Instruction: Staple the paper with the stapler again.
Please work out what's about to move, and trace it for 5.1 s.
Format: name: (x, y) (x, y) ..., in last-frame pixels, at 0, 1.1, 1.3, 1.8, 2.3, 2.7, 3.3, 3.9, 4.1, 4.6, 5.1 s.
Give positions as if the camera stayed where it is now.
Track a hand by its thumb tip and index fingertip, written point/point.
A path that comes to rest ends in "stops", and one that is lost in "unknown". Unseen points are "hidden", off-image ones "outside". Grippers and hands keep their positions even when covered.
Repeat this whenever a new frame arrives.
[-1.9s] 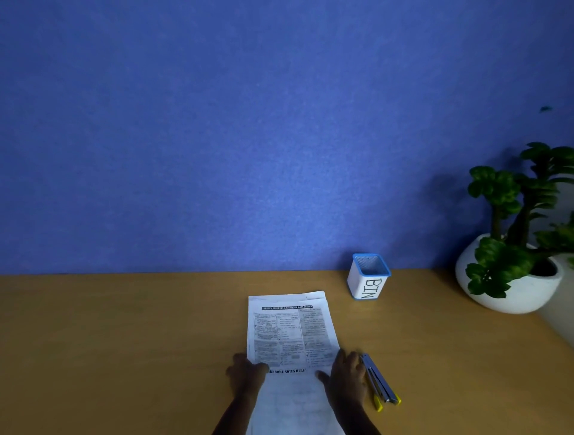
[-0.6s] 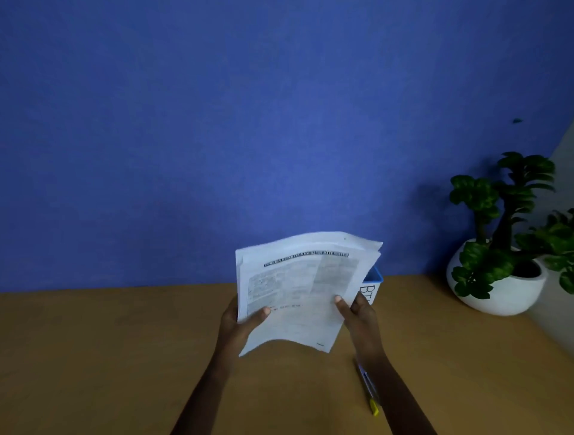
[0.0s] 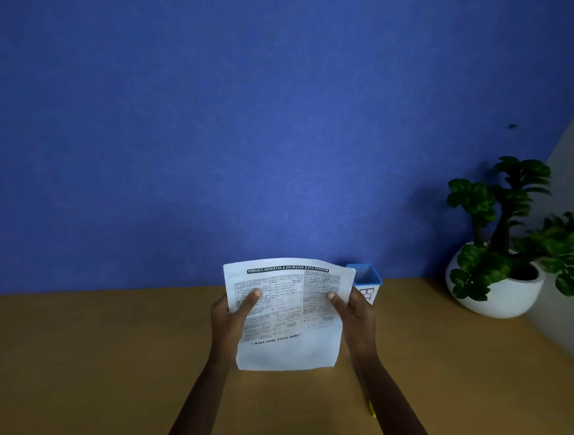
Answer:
stack of printed papers: (289, 316) (283, 321) (278, 319) (281, 314) (283, 313) (297, 319) (296, 322) (299, 330) (298, 334) (286, 331) (277, 337)
silver stapler with yellow tips: (368, 401) (368, 383) (366, 390) (336, 324) (318, 271) (302, 226) (285, 247) (280, 251) (282, 251) (344, 249) (354, 351)
left hand: (259, 292)/(258, 287) (260, 304)/(258, 293) (257, 302)/(255, 290) (263, 298)/(263, 288) (266, 292)/(267, 283) (275, 294)/(277, 288) (275, 296)/(276, 294) (279, 302)/(279, 298) (279, 303)/(279, 299) (261, 304)/(262, 294) (252, 311)/(250, 299)
right hand: (329, 295)/(329, 287) (363, 374)/(369, 370) (360, 375)/(360, 394) (331, 305)/(334, 307) (318, 267)/(313, 251) (289, 241)/(296, 217) (276, 262)/(278, 246) (275, 257)/(275, 246) (275, 255)/(278, 244) (332, 243)/(335, 241) (349, 349)/(359, 343)

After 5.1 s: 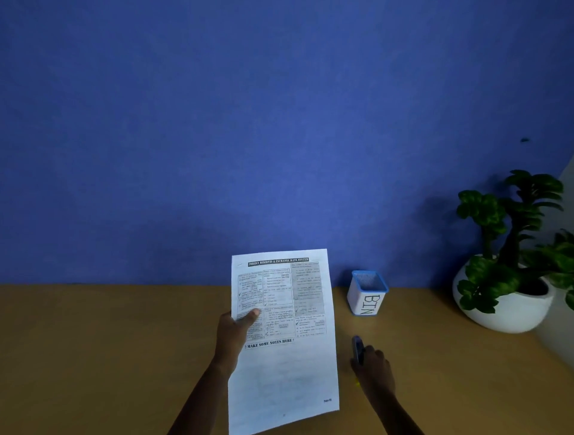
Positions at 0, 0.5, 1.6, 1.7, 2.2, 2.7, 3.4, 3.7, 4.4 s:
stack of printed papers: (283, 339) (283, 339) (294, 308) (292, 318) (286, 339) (287, 337) stops
silver stapler with yellow tips: (359, 357) (357, 360) (365, 367) (365, 367) (365, 367) (365, 367) (348, 342) (333, 318) (330, 317)
left hand: (259, 312)/(257, 299) (259, 313)/(259, 302) (250, 306)/(236, 291) (239, 327)/(246, 316) (240, 365)/(244, 363) (245, 369)/(254, 362) (261, 354)/(253, 335) (264, 350)/(259, 329) (272, 345)/(262, 322)
right hand: (353, 355)/(363, 350) (354, 361)/(363, 355) (333, 346)/(329, 345) (330, 351)/(326, 353) (324, 363)/(325, 363) (331, 358)/(334, 348) (346, 349)/(358, 346) (334, 326)/(346, 323) (326, 326)/(343, 319)

